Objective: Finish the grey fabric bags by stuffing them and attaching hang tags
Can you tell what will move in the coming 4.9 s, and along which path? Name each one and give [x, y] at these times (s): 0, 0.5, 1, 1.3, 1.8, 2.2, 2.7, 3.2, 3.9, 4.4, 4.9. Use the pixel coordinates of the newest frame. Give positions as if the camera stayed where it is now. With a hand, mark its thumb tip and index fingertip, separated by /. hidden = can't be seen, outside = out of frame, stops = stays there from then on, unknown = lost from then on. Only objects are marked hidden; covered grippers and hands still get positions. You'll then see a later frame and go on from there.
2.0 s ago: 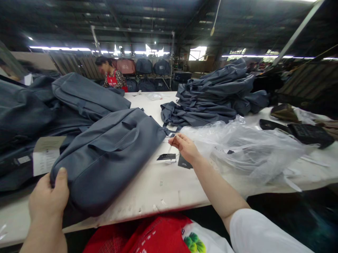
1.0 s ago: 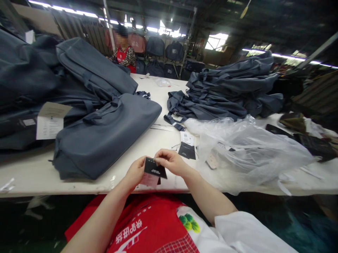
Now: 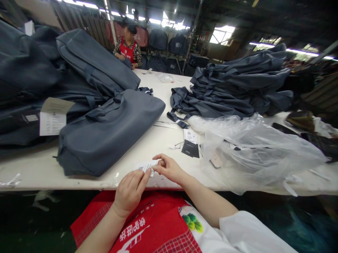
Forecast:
black and white hang tag set: [147, 167] [143, 169] [149, 169] [148, 168] [149, 164] [153, 175] [152, 173] [143, 180] [121, 215] [118, 205] [115, 196]
left hand: [140, 179]/[149, 171] [142, 181]/[151, 174] [150, 180]/[153, 179] [150, 179]/[152, 179] [151, 178]/[153, 179] [147, 172]/[146, 173] [148, 172]/[148, 170] [149, 165]/[146, 170] [138, 200]/[140, 197] unknown
right hand: [153, 165]/[153, 160] [152, 168]/[153, 164] [153, 171]/[155, 164] [153, 170]/[156, 162] [157, 163]/[154, 162] [157, 169]/[153, 171] [153, 176]/[154, 178] [156, 167]/[152, 167] [137, 161]/[139, 160] [85, 113]/[87, 117] [77, 92]/[84, 104]

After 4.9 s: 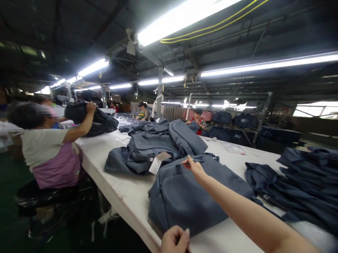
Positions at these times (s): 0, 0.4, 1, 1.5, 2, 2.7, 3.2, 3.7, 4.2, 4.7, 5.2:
grey fabric bag: [195, 194] [210, 199] [248, 211] [270, 218] [251, 218] [274, 235] [254, 227] [260, 230] [256, 228] [254, 229] [258, 228]
left hand: [186, 226]/[184, 241] [206, 222]/[202, 237] [243, 213]/[239, 212] [275, 248]/[283, 236] outside outside outside outside outside outside outside
right hand: [186, 155]/[185, 162] [261, 187]/[250, 202] [335, 248]/outside outside outside/[288, 252] outside outside [303, 227]/[302, 233] [313, 229]/[300, 234] [307, 226]/[292, 226] [305, 223]/[307, 225]

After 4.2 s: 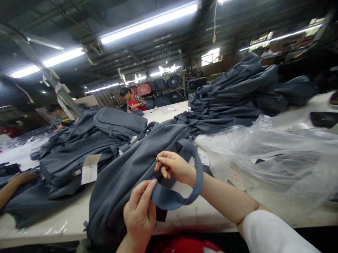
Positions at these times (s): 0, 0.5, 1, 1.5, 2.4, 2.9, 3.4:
grey fabric bag: [135, 180] [135, 181] [135, 179] [134, 167] [130, 173] [125, 177] [125, 177]
black and white hang tag set: [161, 213] [160, 215] [160, 217] [145, 189] [158, 192] [156, 180] [154, 189]
left hand: [146, 195]/[155, 183] [147, 196]/[155, 183] [146, 191]/[152, 181] [133, 169]/[137, 162] [137, 173]/[142, 166] [141, 185]/[143, 172] [134, 172]/[139, 167]
right hand: [157, 157]/[159, 162] [155, 157]/[158, 160] [158, 155]/[156, 157] [161, 179]/[150, 175] [157, 178]/[150, 182] [155, 182]/[156, 180] [163, 197]/[164, 195]

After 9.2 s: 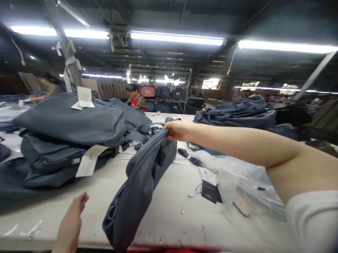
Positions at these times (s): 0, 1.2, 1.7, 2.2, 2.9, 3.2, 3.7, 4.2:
grey fabric bag: hidden [149, 182] [146, 181] [146, 187] [148, 191] [147, 196] [149, 184] [147, 187]

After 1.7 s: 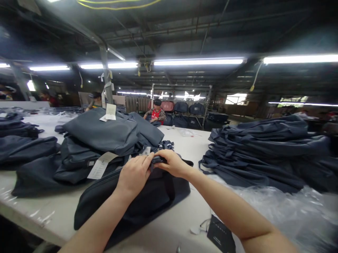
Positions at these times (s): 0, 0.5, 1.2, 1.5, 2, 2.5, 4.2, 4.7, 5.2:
grey fabric bag: [135, 197] [133, 204] [134, 208] [130, 213] [138, 201] [136, 204] [159, 190] [149, 198] [143, 204]
folded grey shoulder strap: [202, 184] [202, 184] [202, 184] [202, 184] [202, 184] [202, 184] [202, 184] [202, 184] [196, 177]
left hand: [151, 166]/[155, 154] [138, 164]/[130, 167] [154, 177]/[153, 173] [152, 181]/[149, 180] [95, 178]/[91, 186] [98, 187]/[101, 176] unknown
right hand: [154, 166]/[152, 159] [159, 165]/[158, 163] [159, 174]/[159, 170] [158, 180]/[159, 175] [169, 167]/[168, 167] [165, 170]/[164, 166] [168, 249]/[167, 226] [196, 180]/[191, 185] [194, 173]/[196, 174]

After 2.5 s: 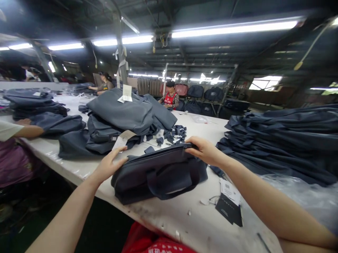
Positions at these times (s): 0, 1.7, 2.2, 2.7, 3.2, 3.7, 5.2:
grey fabric bag: [158, 173] [182, 163] [169, 170] [161, 175] [164, 181] [157, 179] [153, 183]
folded grey shoulder strap: [218, 171] [218, 171] [218, 171] [209, 161] [213, 105] [130, 178] hidden
right hand: [186, 148]/[185, 145] [192, 208]/[189, 192] [212, 162]/[206, 165] [208, 156]/[210, 157] [198, 120]/[198, 117] [126, 187]/[128, 186] [122, 200]/[126, 196]

